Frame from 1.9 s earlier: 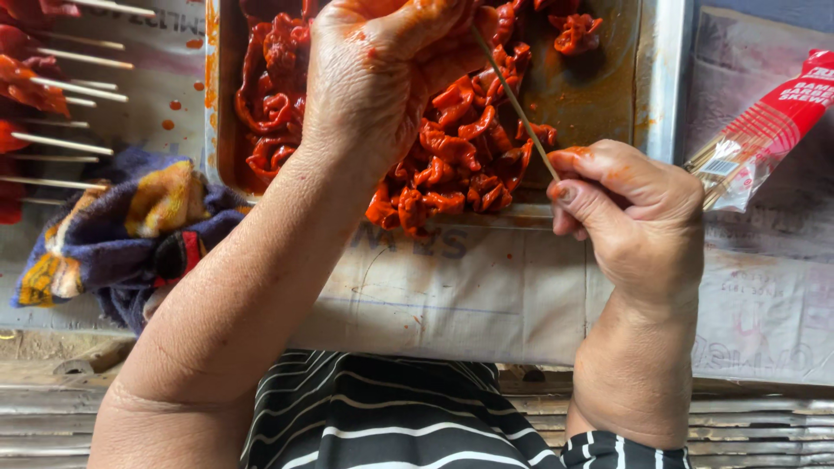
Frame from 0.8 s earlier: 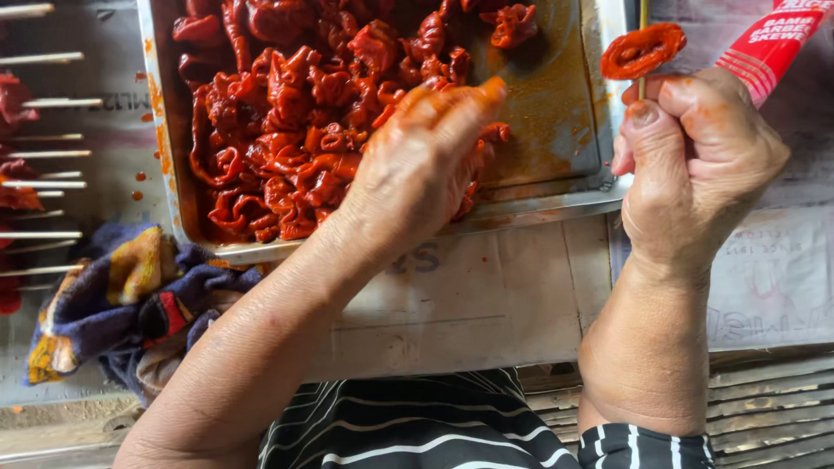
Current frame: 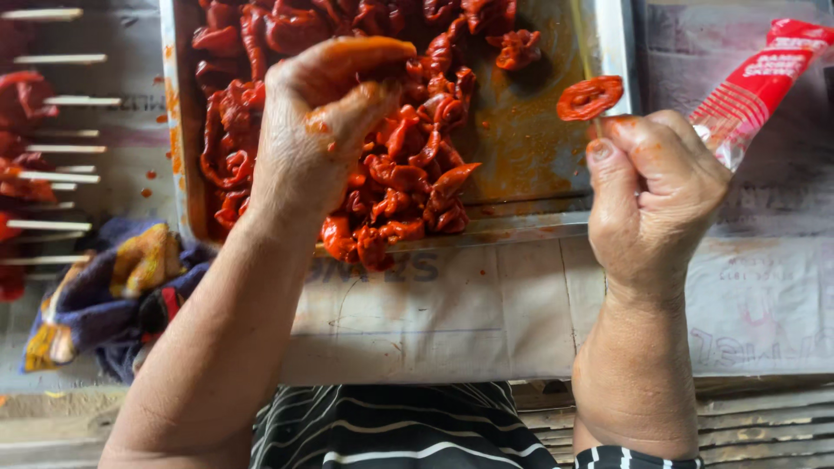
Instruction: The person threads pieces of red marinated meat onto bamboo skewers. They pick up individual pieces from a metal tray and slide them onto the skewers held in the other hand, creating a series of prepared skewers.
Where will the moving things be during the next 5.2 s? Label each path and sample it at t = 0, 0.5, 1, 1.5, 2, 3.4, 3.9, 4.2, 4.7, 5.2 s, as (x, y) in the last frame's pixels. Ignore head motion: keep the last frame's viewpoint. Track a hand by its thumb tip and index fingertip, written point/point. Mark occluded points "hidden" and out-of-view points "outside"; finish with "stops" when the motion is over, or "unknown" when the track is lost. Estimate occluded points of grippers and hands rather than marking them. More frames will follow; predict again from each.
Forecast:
bamboo skewer: (588, 72) (624, 52) (613, 60) (602, 73) (596, 56) (575, 75) (593, 80) (596, 86) (627, 65) (629, 66)
flat oval ring of red meat: (589, 98) (622, 85) (612, 99) (605, 121) (602, 131) (582, 128) (596, 123) (597, 123) (625, 110) (627, 106)
left hand: (394, 84)/(410, 57) (455, 130)/(473, 62) (362, 98)/(384, 83) (369, 124)/(371, 105) (317, 79)/(315, 32) (404, 126)/(409, 109) unknown
right hand: (607, 138)/(607, 145) (629, 125)/(623, 134) (621, 132)/(619, 139) (611, 152)/(611, 161) (611, 163)/(609, 169) (593, 159)/(596, 163) (606, 154)/(605, 159) (607, 152)/(604, 160) (634, 151)/(628, 150) (635, 142)/(633, 143)

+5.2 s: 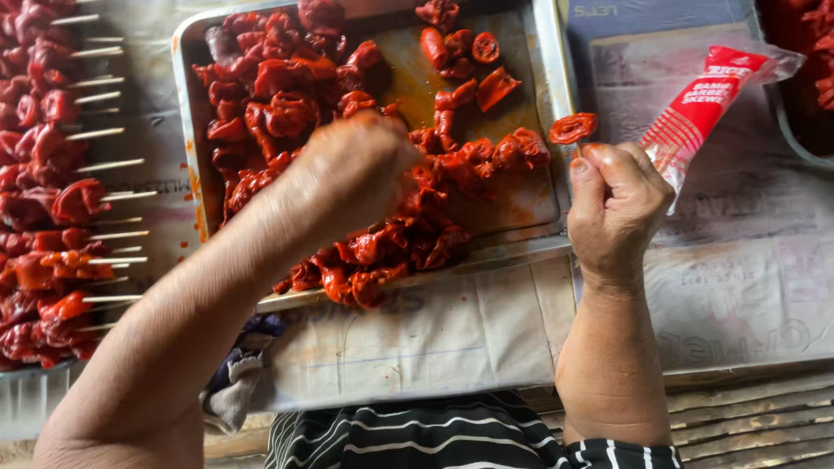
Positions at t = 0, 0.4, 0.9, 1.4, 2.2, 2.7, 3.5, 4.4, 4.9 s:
bamboo skewer: (567, 94) (578, 84) (576, 91) (485, 83) (374, 166) (377, 174) (471, 136) (596, 73) (605, 84)
flat oval ring of red meat: (572, 128) (582, 125) (581, 125) (511, 150) (415, 210) (405, 210) (487, 162) (596, 115) (604, 111)
round ring of red meat: (485, 48) (458, 54) (421, 62) (376, 71) (288, 109) (294, 112) (470, 136) (592, 77) (603, 73)
left hand: (396, 172)/(393, 177) (461, 46)/(509, 10) (469, 96)/(495, 77) (371, 74)/(387, 64) (264, 104)/(286, 88) (292, 118)/(308, 102) (366, 161)/(362, 126) (419, 67)/(450, 54) (426, 112)/(430, 89)
right hand: (584, 158)/(583, 159) (594, 156)/(595, 153) (592, 155)/(590, 156) (535, 180)/(535, 189) (440, 228)/(433, 227) (426, 228)/(422, 225) (504, 190)/(505, 192) (604, 146)/(600, 154) (613, 140)/(610, 150)

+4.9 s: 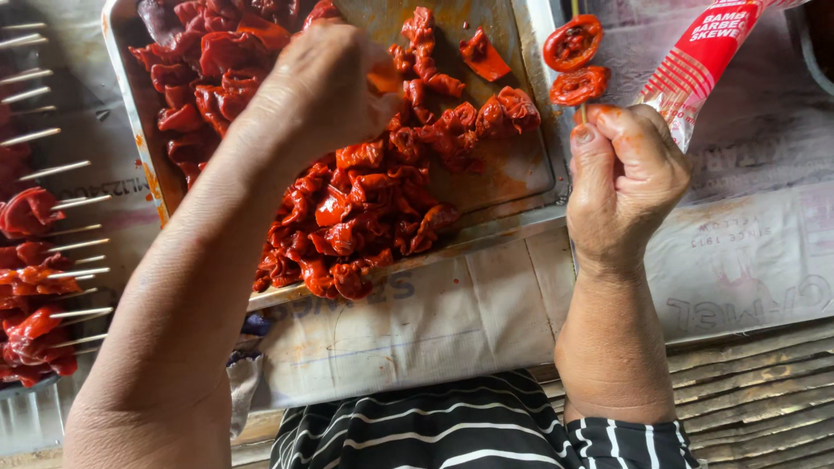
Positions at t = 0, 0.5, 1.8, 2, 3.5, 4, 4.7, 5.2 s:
bamboo skewer: (577, 55) (586, 68) (561, 93) (554, 96) (367, 139) (367, 133) (542, 47) (521, 65)
flat oval ring of red meat: (579, 86) (588, 81) (565, 107) (557, 110) (416, 187) (410, 181) (550, 88) (528, 87)
round ring of red meat: (573, 43) (581, 42) (556, 71) (547, 75) (393, 166) (390, 160) (541, 49) (515, 50)
small rolled piece of red meat: hidden hidden hidden hidden (260, 79) (311, 100) (530, 4) hidden
left hand: (390, 101)/(392, 75) (403, 148)/(434, 128) (455, 123)/(453, 126) (448, 143)/(446, 143) (238, 83)/(257, 60) (294, 102)/(309, 81) (352, 226)/(332, 153) (432, 130)/(432, 120)
right hand: (590, 118)/(588, 129) (593, 121)/(592, 124) (575, 139)/(573, 140) (569, 142)/(565, 145) (444, 205)/(439, 205) (431, 201)/(430, 199) (555, 132)/(555, 134) (544, 124)/(542, 133)

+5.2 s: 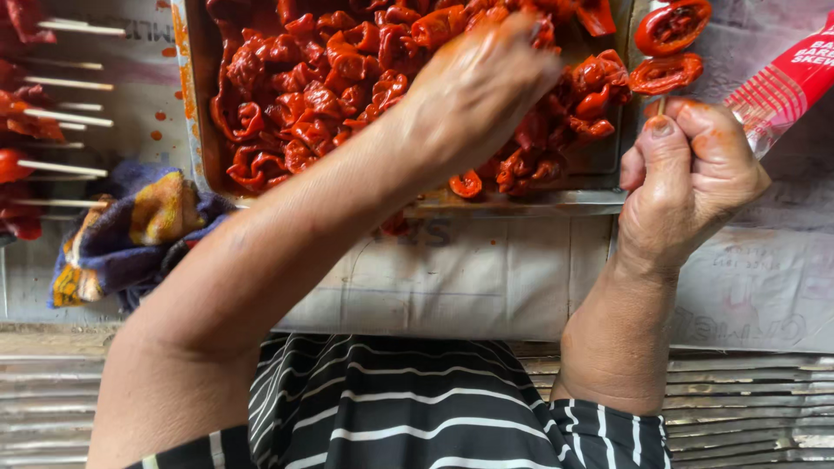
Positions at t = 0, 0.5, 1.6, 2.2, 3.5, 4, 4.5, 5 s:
bamboo skewer: (670, 46) (667, 61) (538, 42) (483, 73) (651, 13) (710, 39) (697, 37) (674, 43)
flat oval ring of red meat: (665, 73) (667, 75) (566, 132) (529, 153) (653, 96) (707, 62) (695, 62) (676, 66)
round ring of red meat: (672, 26) (669, 36) (551, 95) (507, 122) (653, 50) (711, 11) (696, 11) (672, 17)
small rolled piece of red meat: hidden hidden (537, 51) (490, 88) outside hidden hidden hidden
left hand: (542, 85)/(547, 74) (490, 87)/(494, 92) (407, 2)/outside outside (464, 54)/outside (469, 110)/(472, 103) (445, 83)/(469, 74) (465, 83)/(476, 75)
right hand: (663, 120)/(656, 129) (666, 115)/(661, 125) (579, 160)/(583, 166) (549, 177)/(553, 177) (658, 140)/(659, 150) (705, 121)/(704, 130) (696, 116)/(699, 120) (681, 114)/(674, 131)

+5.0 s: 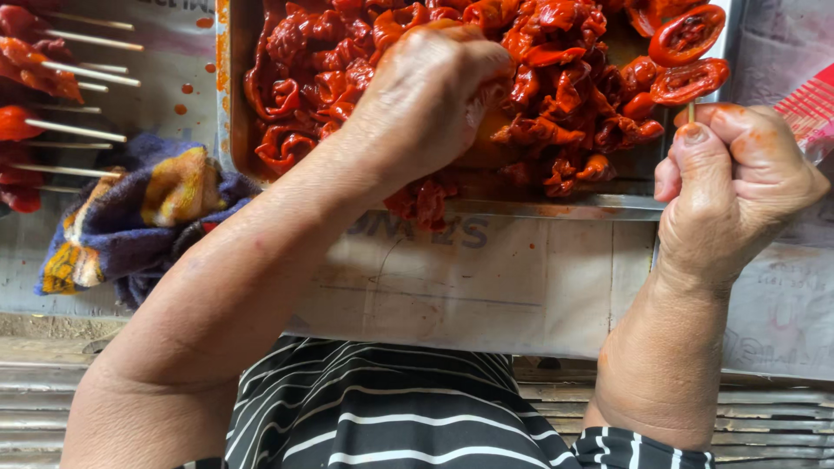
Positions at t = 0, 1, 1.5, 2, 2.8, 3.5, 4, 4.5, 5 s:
bamboo skewer: (688, 59) (678, 75) (675, 74) (686, 28) (681, 36) (676, 39) (675, 29) (668, 26) (672, 14)
flat oval ring of red meat: (689, 81) (674, 70) (671, 71) (688, 71) (685, 73) (682, 75) (683, 82) stops
round ring of red meat: (687, 35) hidden hidden (685, 27) (680, 30) (674, 33) (677, 40) (669, 49) (673, 43)
small rolled piece of red meat: hidden hidden hidden outside outside outside outside (661, 9) (667, 0)
left hand: (488, 86)/(499, 80) (478, 115)/(520, 80) (512, 181)/(518, 177) (545, 180)/(557, 165) (491, 224)/(490, 212) (471, 279)/(466, 240) (374, 95)/(406, 58) (423, 76)/(430, 65) (405, 38)/outside
right hand: (694, 126)/(687, 142) (682, 110)/(676, 129) (675, 112)/(674, 125) (694, 113)/(686, 127) (694, 126)/(693, 131) stops

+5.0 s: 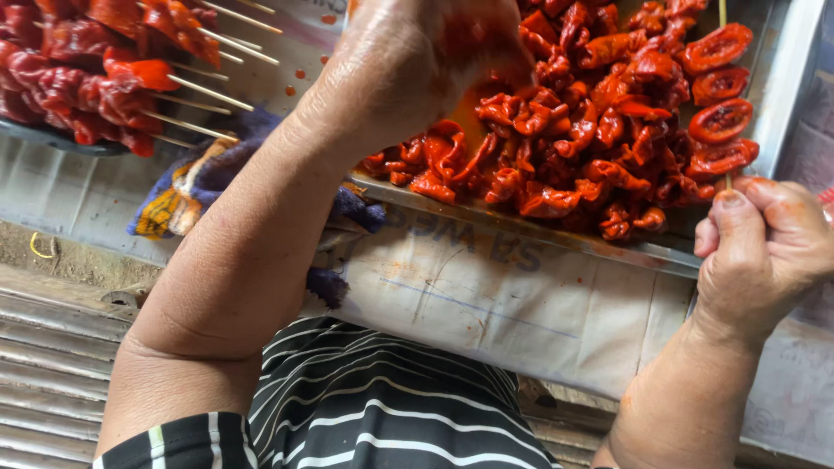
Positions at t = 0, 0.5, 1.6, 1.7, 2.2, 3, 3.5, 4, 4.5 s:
bamboo skewer: (723, 98) (711, 91) (705, 98) (700, 94) (708, 96) (670, 118) (675, 120) (708, 85) (664, 93)
flat oval ring of red meat: (723, 159) (713, 157) (710, 164) (707, 161) (712, 166) (675, 182) (680, 198) (702, 178) (664, 165)
round ring of red meat: (721, 121) (710, 121) (703, 129) (699, 126) (706, 131) (670, 152) (676, 165) (700, 135) (661, 129)
small rolled piece of red meat: (721, 86) (707, 88) (700, 94) (694, 92) (704, 95) (667, 120) (672, 129) (704, 87) (661, 91)
thick ring of red meat: (717, 48) (706, 51) (696, 58) (691, 55) (701, 56) (665, 87) (669, 88) (705, 35) (659, 51)
left hand: (511, 78)/(516, 32) (457, 81)/(483, 63) (399, 65)/(406, 61) (390, 78)/(393, 78) (452, 68)/(462, 43) (438, 119)/(437, 122) (445, 90)/(469, 81) (467, 136)/(500, 129) (418, 136)/(461, 125)
right hand: (729, 199)/(729, 199) (719, 195)/(717, 193) (717, 199)/(718, 200) (715, 198)/(715, 199) (717, 203)/(718, 202) (681, 212)/(680, 215) (692, 238)/(700, 230) (706, 215)/(709, 216) (672, 196)/(669, 198)

